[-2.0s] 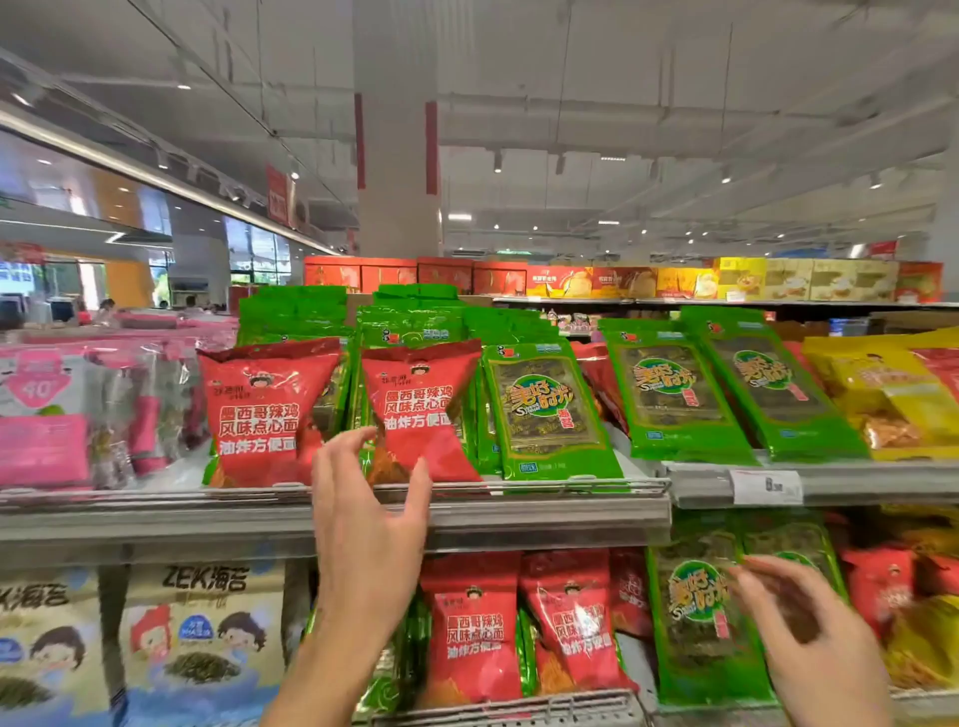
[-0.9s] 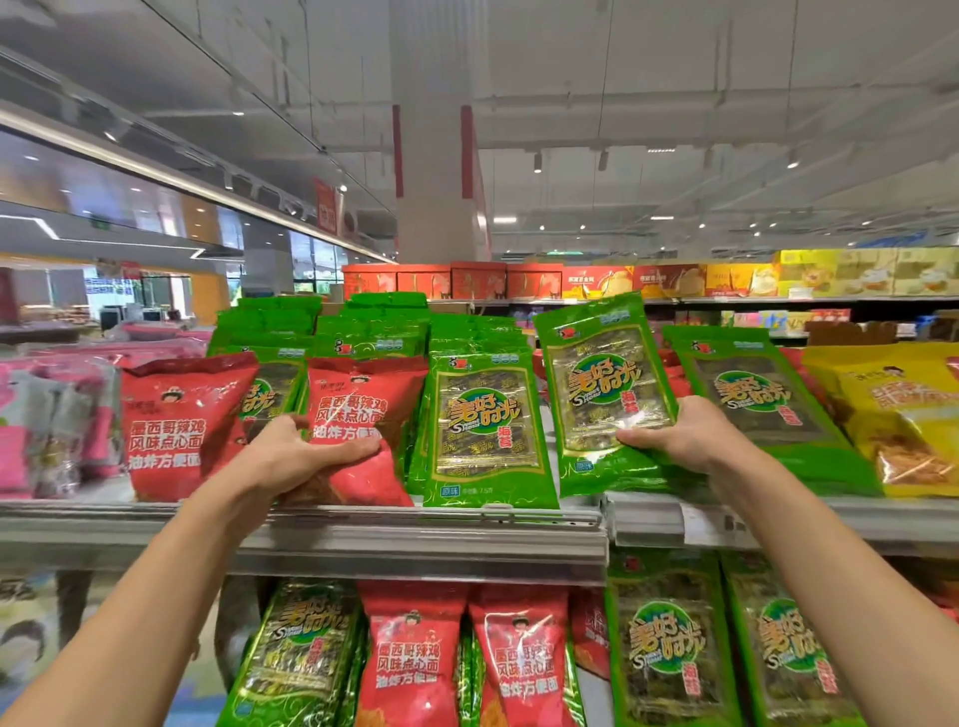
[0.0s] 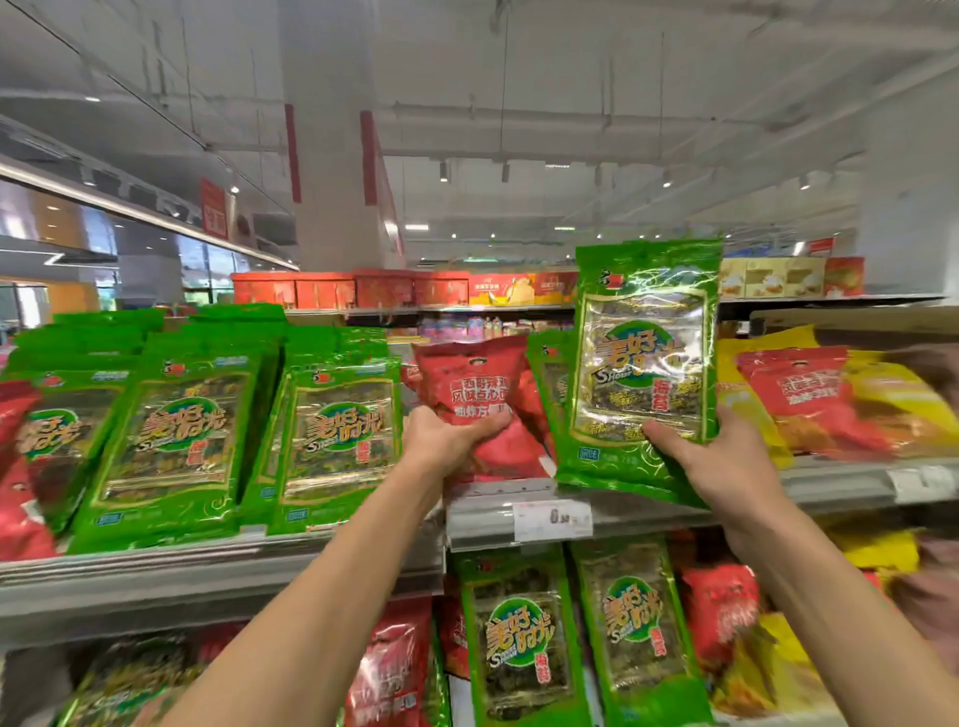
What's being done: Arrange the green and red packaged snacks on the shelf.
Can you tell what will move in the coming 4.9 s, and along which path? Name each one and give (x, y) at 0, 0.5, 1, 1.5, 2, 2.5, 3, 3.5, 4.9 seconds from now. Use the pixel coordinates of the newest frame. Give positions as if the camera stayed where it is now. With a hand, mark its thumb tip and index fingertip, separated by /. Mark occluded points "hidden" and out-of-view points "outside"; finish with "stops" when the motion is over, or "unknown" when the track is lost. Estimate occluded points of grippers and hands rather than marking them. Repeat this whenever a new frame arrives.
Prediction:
red noodle snack bag: (15, 472) (15, 472) (15, 472) (15, 472) (15, 472) outside (22, 380) (424, 385) (606, 403)
green seaweed pack: (641, 367) (564, 373) (245, 388) (173, 441) (182, 442) stops
green seaweed pack: (551, 382) (551, 382) (551, 382) (551, 382) (551, 382) (551, 382) (551, 382) (551, 382) (772, 362)
left hand: (516, 417)/(479, 421) (467, 415)/(448, 434) (116, 558)/(64, 570) (70, 557)/(47, 570) outside outside (15, 451)/(45, 417) (460, 446)/(441, 418) (652, 422)/(616, 412)
right hand: (638, 419)/(662, 410) (555, 416)/(598, 396) (229, 432)/(298, 410) (148, 493)/(225, 497) (148, 486)/(228, 466) (191, 493)/(230, 481) (263, 473)/(274, 478) (617, 407)/(632, 409) (771, 399)/(785, 398)

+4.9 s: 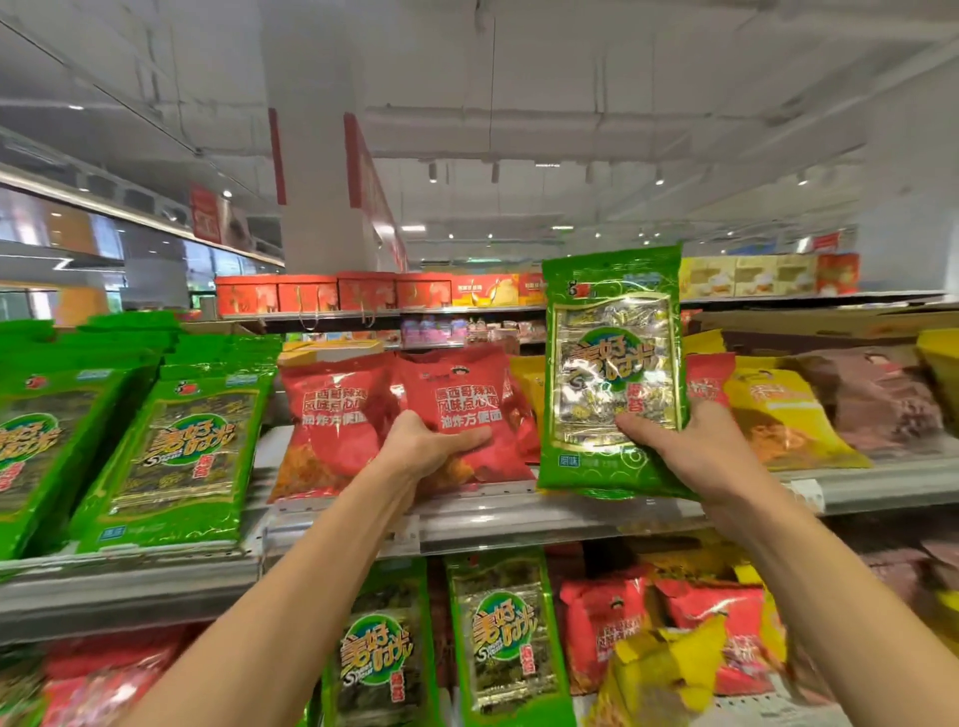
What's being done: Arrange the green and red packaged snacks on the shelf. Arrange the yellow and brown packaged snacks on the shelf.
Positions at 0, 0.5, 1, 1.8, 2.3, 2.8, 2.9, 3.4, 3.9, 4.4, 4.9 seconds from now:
green seaweed pack: (613, 372) (554, 375) (226, 384) outside outside outside outside hidden hidden hidden hidden
yellow snack bag: (581, 410) (581, 410) (581, 410) (581, 410) (581, 410) (581, 410) (581, 410) (581, 410) (581, 410) (587, 420) (612, 398)
red noodle snack bag: (710, 382) (710, 382) (710, 382) (710, 382) (710, 382) (710, 382) (710, 382) (710, 382) (710, 382) (675, 410) (741, 354)
left hand: (494, 435)/(469, 423) (447, 439)/(416, 437) (33, 531)/(8, 531) outside outside outside outside (450, 467)/(443, 468) (606, 406)/(544, 388) (619, 426)/(593, 448) (643, 417)/(615, 393)
right hand: (605, 410)/(645, 408) (548, 423)/(574, 407) (200, 446)/(246, 430) outside outside outside/(14, 502) (69, 502)/(114, 504) (549, 495)/(563, 506) (696, 417)/(722, 420) (656, 427)/(670, 416) (737, 379)/(745, 360)

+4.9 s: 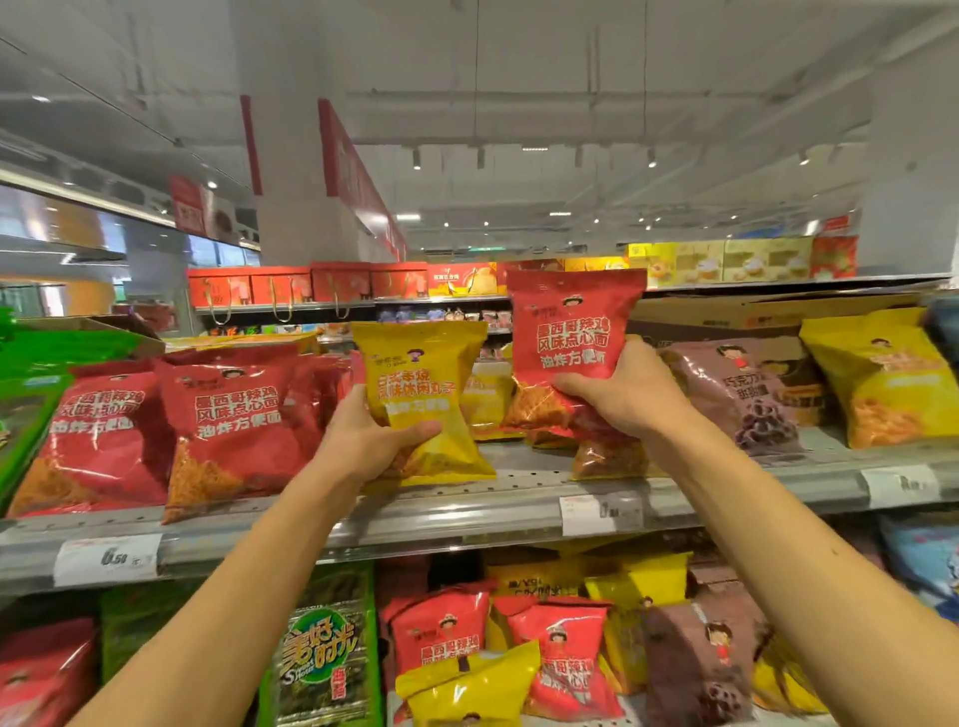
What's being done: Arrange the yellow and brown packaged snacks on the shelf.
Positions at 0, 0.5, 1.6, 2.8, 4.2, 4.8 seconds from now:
yellow snack bag: (421, 402) (511, 402) (509, 415) stops
red noodle snack bag: (569, 351) (630, 367) (368, 420) hidden hidden hidden
brown chocolate ring snack bag: (737, 397) (737, 397) (737, 397) (735, 396) (891, 378) (907, 384)
yellow snack bag: (884, 378) (884, 378) (884, 378) (884, 378) outside (805, 353)
left hand: (443, 423)/(413, 397) (530, 426)/(518, 431) (331, 486)/(300, 495) (807, 402)/(700, 381) outside/(822, 371) (785, 450)/(725, 457)
right hand: (550, 380)/(565, 357) (613, 399)/(628, 375) (341, 451)/(374, 437) (907, 399)/(957, 368) outside (794, 387)/(809, 366)

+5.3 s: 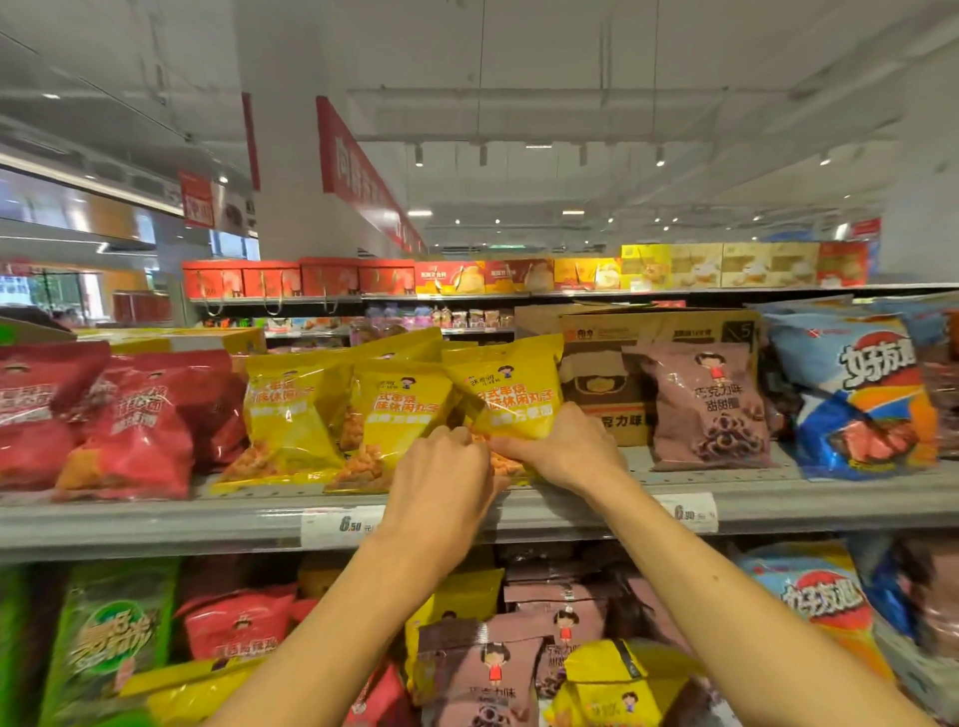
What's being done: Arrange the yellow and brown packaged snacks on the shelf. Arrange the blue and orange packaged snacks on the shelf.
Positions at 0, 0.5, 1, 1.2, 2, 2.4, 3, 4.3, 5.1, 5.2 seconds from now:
blue chip bag: (860, 393) (860, 393) (860, 393) (863, 386) (860, 384) (865, 371) outside outside stops
brown chocolate ring snack bag: outside outside outside outside (908, 394) (952, 376) outside (838, 398) (854, 403) (854, 403)
left hand: (507, 463)/(480, 455) (558, 437)/(537, 464) (906, 410)/(865, 402) (954, 398)/(839, 377) (935, 400)/(856, 400) (940, 384)/(858, 383) outside/(958, 409) (846, 460)/(803, 459) outside outside
right hand: (483, 436)/(531, 424) (586, 408)/(606, 405) outside outside (914, 412)/(924, 395) (958, 402)/outside outside (833, 425)/(848, 402) outside outside

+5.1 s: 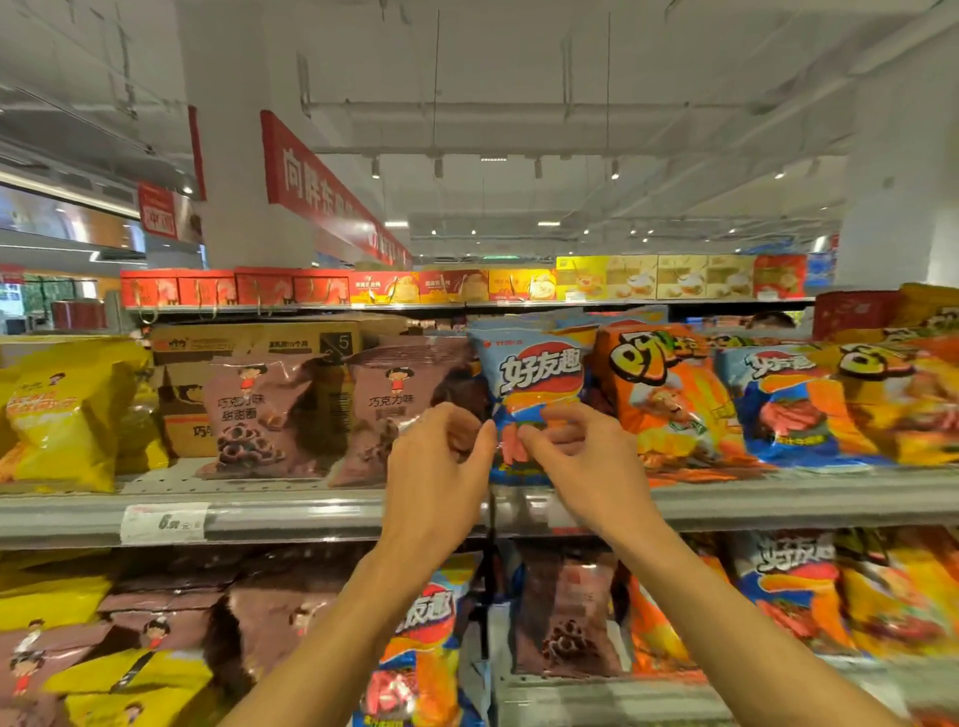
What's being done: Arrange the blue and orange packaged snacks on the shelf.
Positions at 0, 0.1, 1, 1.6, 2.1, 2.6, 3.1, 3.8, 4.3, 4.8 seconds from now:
orange potato stick bag: (671, 399) (671, 399) (672, 395) (660, 398) (715, 370) (797, 391) (801, 392) stops
blue chip bag: (791, 403) (791, 403) (775, 406) (763, 400) (896, 363) outside (834, 356) (642, 393) stops
left hand: (490, 421)/(483, 434) (554, 419)/(548, 428) (747, 419)/(608, 410) (718, 423)/(598, 398) (780, 410)/(685, 381) (868, 421)/(749, 388) (724, 410)/(697, 444) (668, 463)/(625, 465) (770, 406)/(754, 426) outside/(916, 385)
right hand: (517, 424)/(536, 413) (593, 425)/(607, 419) (780, 410)/(776, 423) (762, 414)/(789, 410) (893, 384)/(942, 374) outside (843, 379)/(857, 359) (638, 418)/(676, 402) (809, 391)/(792, 384) outside

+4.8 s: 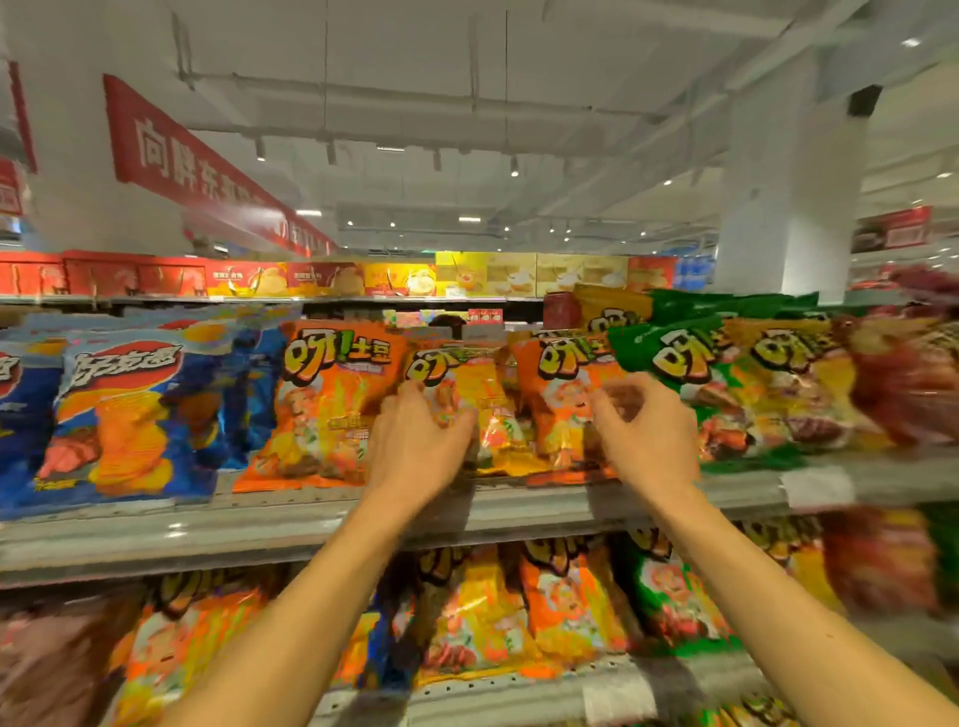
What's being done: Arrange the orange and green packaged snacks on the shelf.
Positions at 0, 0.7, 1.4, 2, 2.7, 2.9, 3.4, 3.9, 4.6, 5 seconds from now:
yellow potato stick bag: (472, 405) (467, 408) (547, 375) (586, 379) (597, 390) stops
orange potato stick bag: (572, 402) (572, 403) (717, 356) (725, 362) (465, 364) (449, 388) (454, 403) stops
green potato stick bag: (704, 387) (704, 387) (704, 387) (704, 387) (704, 387) (704, 387) (704, 387) (704, 387) (730, 398) (729, 396)
yellow potato stick bag: (802, 382) (802, 382) (802, 382) (802, 382) (802, 382) (802, 382) (802, 382) (802, 382) (787, 387) (767, 381)
left hand: (473, 406)/(430, 394) (494, 405)/(452, 435) (581, 393)/(526, 387) (629, 425)/(539, 381) (418, 483)/(363, 500) (416, 485)/(366, 499) (440, 479)/(386, 489) (665, 407)/(643, 416) (777, 396)/(757, 439) (765, 401)/(762, 436)
right hand: (592, 385)/(600, 388) (555, 415)/(571, 414) (696, 369)/(720, 365) (703, 379)/(725, 361) (437, 381)/(492, 360) (418, 400)/(476, 386) (431, 414)/(499, 396) (696, 380)/(691, 386) (805, 398)/(816, 417) (783, 393)/(793, 388)

